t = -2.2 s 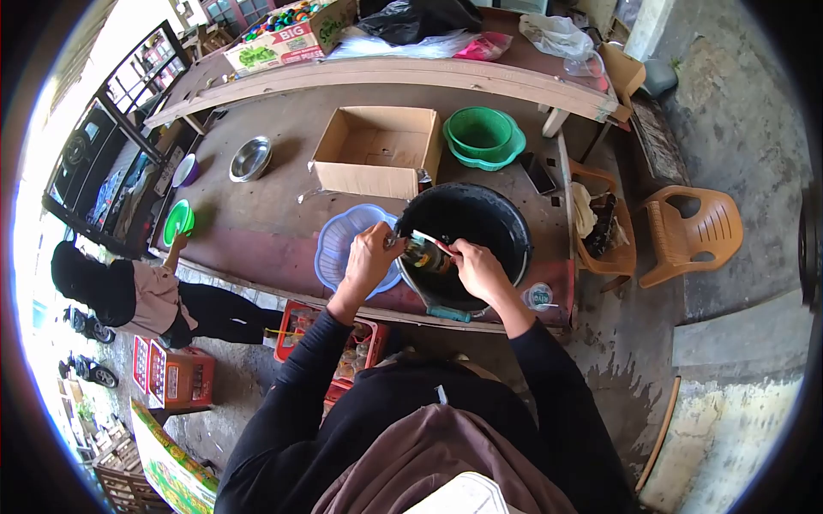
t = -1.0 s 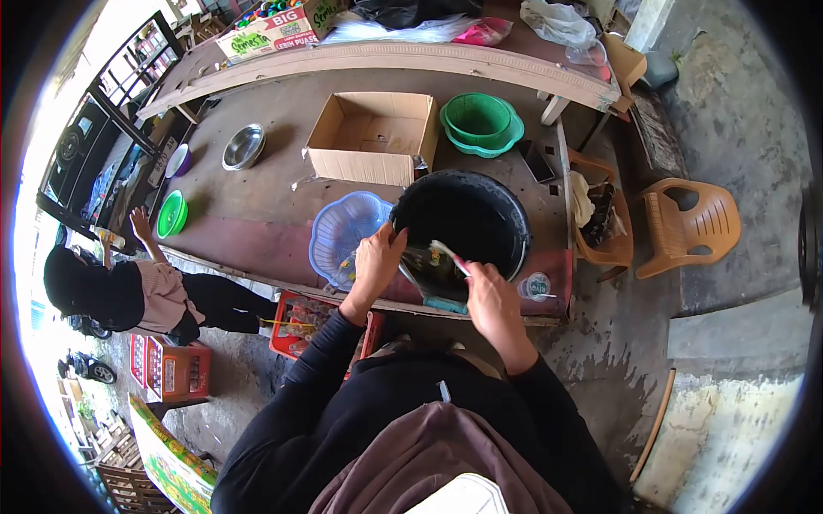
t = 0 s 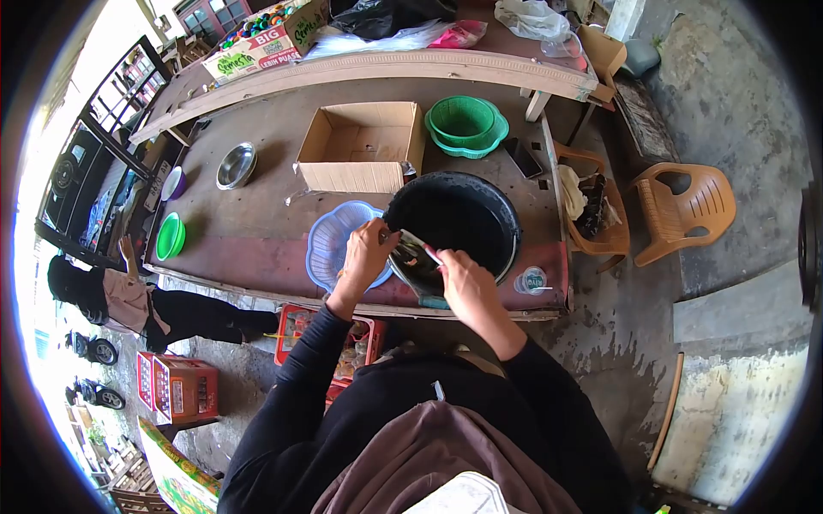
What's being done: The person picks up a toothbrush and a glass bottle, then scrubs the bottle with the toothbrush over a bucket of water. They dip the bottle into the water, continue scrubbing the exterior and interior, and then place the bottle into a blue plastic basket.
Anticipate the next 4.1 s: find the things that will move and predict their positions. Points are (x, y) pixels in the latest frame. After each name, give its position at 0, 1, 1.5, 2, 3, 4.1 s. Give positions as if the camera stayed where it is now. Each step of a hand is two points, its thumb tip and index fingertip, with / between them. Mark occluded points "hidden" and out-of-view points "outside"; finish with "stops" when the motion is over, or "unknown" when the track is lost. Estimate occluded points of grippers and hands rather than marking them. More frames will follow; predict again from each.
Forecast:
pink and white toothbrush: (430, 252) (427, 242) (447, 232) (459, 233) (462, 231) (434, 246)
clear glass bottle with yellow label: (411, 253) (427, 231) (423, 225) (412, 238) (436, 244) (419, 235)
left hand: (397, 234)/(386, 228) (381, 223)/(375, 233) (377, 225)/(374, 236) (376, 233)/(369, 239) (408, 247)/(417, 239) (405, 211)/(399, 210)
right hand: (445, 265)/(445, 256) (443, 261)/(442, 251) (461, 250)/(462, 234) (467, 241)/(468, 234) (471, 230)/(468, 231) (448, 257)/(449, 253)

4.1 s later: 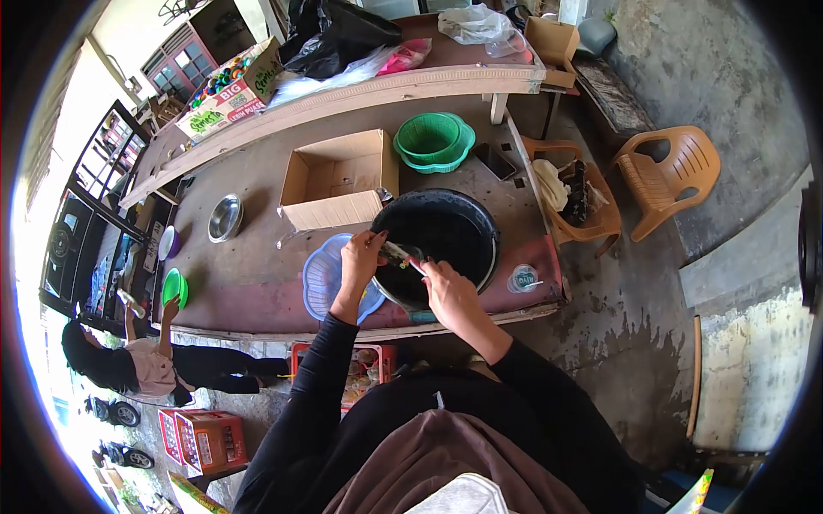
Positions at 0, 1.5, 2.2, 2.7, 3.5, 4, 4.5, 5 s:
pink and white toothbrush: (414, 263) (407, 251) (406, 257) (425, 252) (425, 244) (428, 247) (449, 257) (424, 249)
clear glass bottle with yellow label: (401, 256) (389, 244) (392, 253) (395, 259) (405, 239) stops
left hand: (383, 235)/(378, 236) (356, 243)/(357, 254) (375, 264)/(366, 263) (381, 265)/(372, 258) (409, 244)/(398, 231) (409, 241)/(397, 233) (407, 242)/(396, 233) (403, 240)/(391, 234)
right hand: (428, 271)/(429, 268) (421, 266)/(421, 257) (426, 268)/(422, 259) (440, 262)/(438, 254) (436, 256)/(439, 251) (441, 259)/(441, 253) (455, 264)/(457, 258) (435, 261)/(437, 256)

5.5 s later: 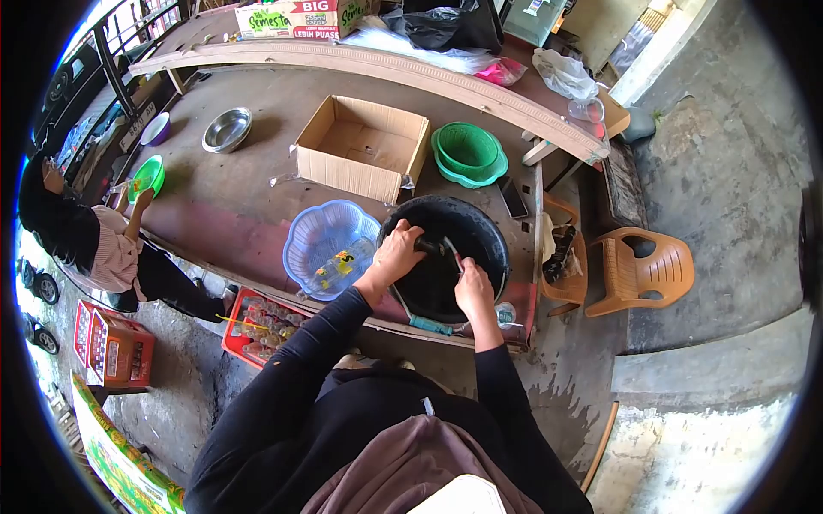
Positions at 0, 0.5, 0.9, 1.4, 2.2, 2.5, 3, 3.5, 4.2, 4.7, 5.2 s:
pink and white toothbrush: (458, 258) (440, 265) (453, 265) (436, 262) (458, 265) (458, 266) (448, 261) (468, 255) (454, 258) (476, 258) (431, 269)
clear glass bottle with yellow label: (431, 247) (423, 253) (424, 252) (419, 252) (429, 259) (428, 256) (423, 243) (407, 252) (400, 250) (402, 254) (406, 260)
left hand: (423, 246)/(420, 231) (423, 250)/(414, 237) (420, 251)/(414, 239) (416, 252)/(412, 239) (422, 256)/(415, 247) (421, 258)/(419, 245) (388, 241)/(385, 235) (363, 264)/(363, 251) (354, 251)/(353, 250) (357, 274)/(358, 257) (366, 284)/(369, 263)
right hand: (461, 269)/(463, 263) (447, 280)/(450, 273) (457, 276)/(460, 271) (443, 277)/(444, 273) (459, 269)/(461, 270) (461, 273)/(464, 272) (462, 279)/(463, 269) (478, 269)/(477, 259) (466, 276)/(466, 265) (484, 270)/(482, 259) (452, 286)/(449, 274)

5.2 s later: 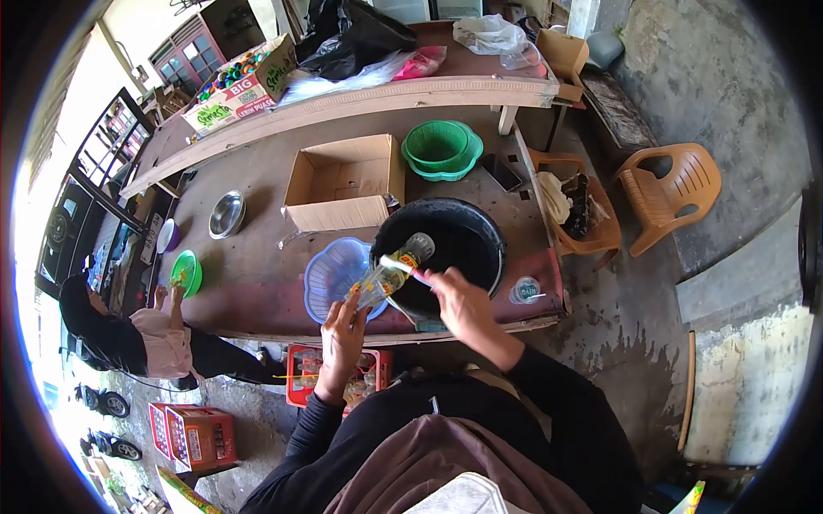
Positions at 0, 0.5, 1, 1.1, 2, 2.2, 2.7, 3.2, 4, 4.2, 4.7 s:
pink and white toothbrush: (415, 274) (443, 252) (444, 256) (453, 245) (450, 252) (403, 279) (445, 254) (431, 265) (444, 256) (421, 270) (441, 265)
left hand: (362, 308)/(357, 288) (367, 312)/(362, 292) (370, 315)/(367, 297) (369, 314)/(365, 296) (358, 308)/(351, 290) (352, 306)/(347, 287) (347, 290)/(349, 287) (337, 284)/(349, 293) (337, 286)/(352, 294) (338, 289)/(351, 296) (363, 315)/(357, 299)
right hand: (442, 283)/(435, 273) (459, 263)/(455, 253) (459, 265)/(455, 258) (472, 256)/(469, 247) (464, 264)/(461, 254) (435, 292)/(425, 276) (464, 270)/(457, 256) (448, 281)/(443, 268) (458, 270)/(454, 253) (441, 286)/(434, 269) (459, 278)/(453, 263)

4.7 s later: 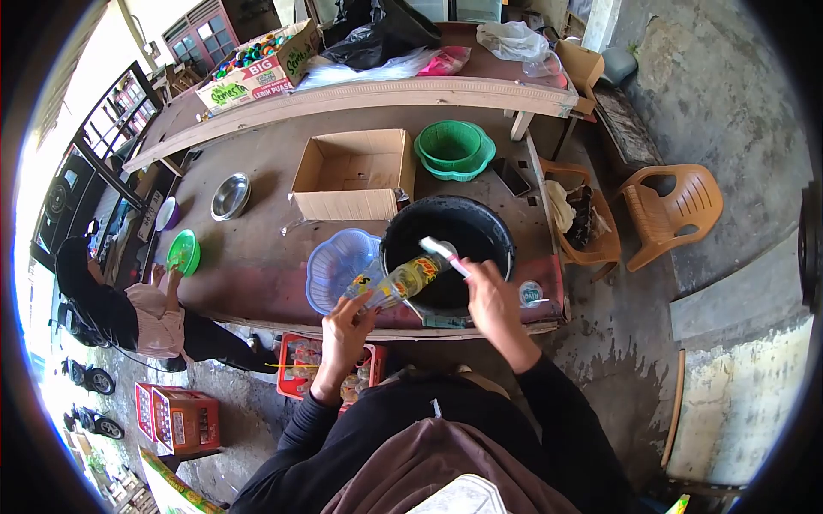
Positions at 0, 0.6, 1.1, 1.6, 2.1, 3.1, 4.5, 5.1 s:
pink and white toothbrush: (454, 262) (483, 263) (430, 292) (484, 271) (432, 282) (414, 307) (469, 289) (450, 283)
clear glass bottle with yellow label: (408, 279) (419, 284) (424, 287) (435, 295) (432, 293) (434, 292) (444, 295) (422, 294)
left hand: (372, 306)/(367, 289) (381, 340)/(393, 313) (385, 344)/(407, 317) (397, 350)/(416, 321) (401, 338)/(418, 315) (398, 312)/(410, 312) (418, 319)/(409, 313) (390, 310)/(382, 312)
right hand: (471, 275)/(466, 260) (495, 274)/(491, 262) (461, 304)/(453, 288) (500, 281)/(495, 270) (450, 308)/(453, 287) (425, 323)/(423, 303) (493, 297)/(489, 289) (475, 295)/(471, 286)

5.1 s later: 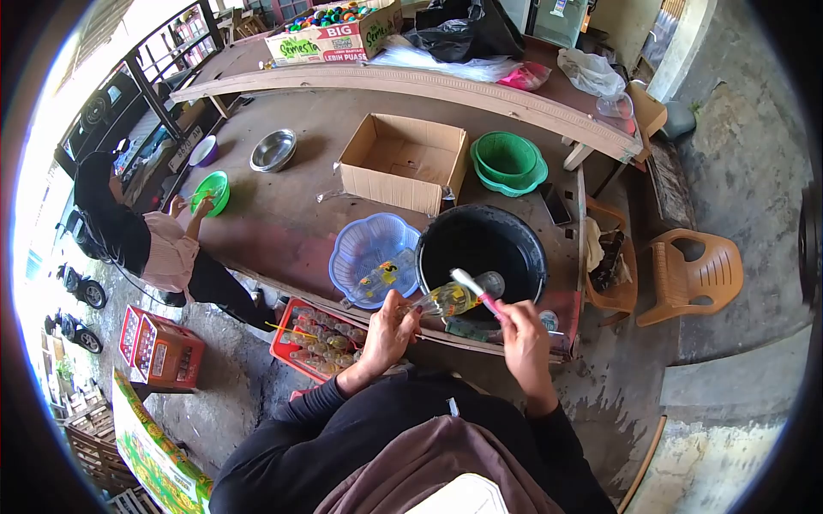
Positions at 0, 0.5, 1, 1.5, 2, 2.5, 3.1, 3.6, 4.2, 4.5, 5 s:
pink and white toothbrush: (484, 296) (515, 283) (474, 296) (519, 284) (488, 297) (501, 267) (482, 261) (479, 261) (488, 268) (485, 275) (459, 269)
clear glass bottle with yellow label: (453, 298) (453, 291) (452, 287) (459, 291) (462, 296) (455, 282) (444, 256) (447, 268) (443, 259) stops
left hand: (417, 307)/(409, 306) (406, 302)/(399, 306) (408, 302)/(400, 305) (424, 323)/(414, 313) (434, 330)/(426, 324) (415, 270)/(406, 279) (417, 241)/(409, 250) (427, 276)/(423, 268) (427, 249)/(416, 245) (424, 230)/(412, 236) (430, 228)/(427, 227)
right hand: (505, 313)/(503, 303) (527, 297)/(526, 289) (495, 315)/(491, 303) (534, 299)/(533, 291) (509, 308)/(504, 301) (511, 274)/(511, 272) (491, 274)/(489, 264) (494, 269)/(487, 264) (499, 275)/(495, 270) (493, 284)/(491, 274) (468, 286)/(468, 272)

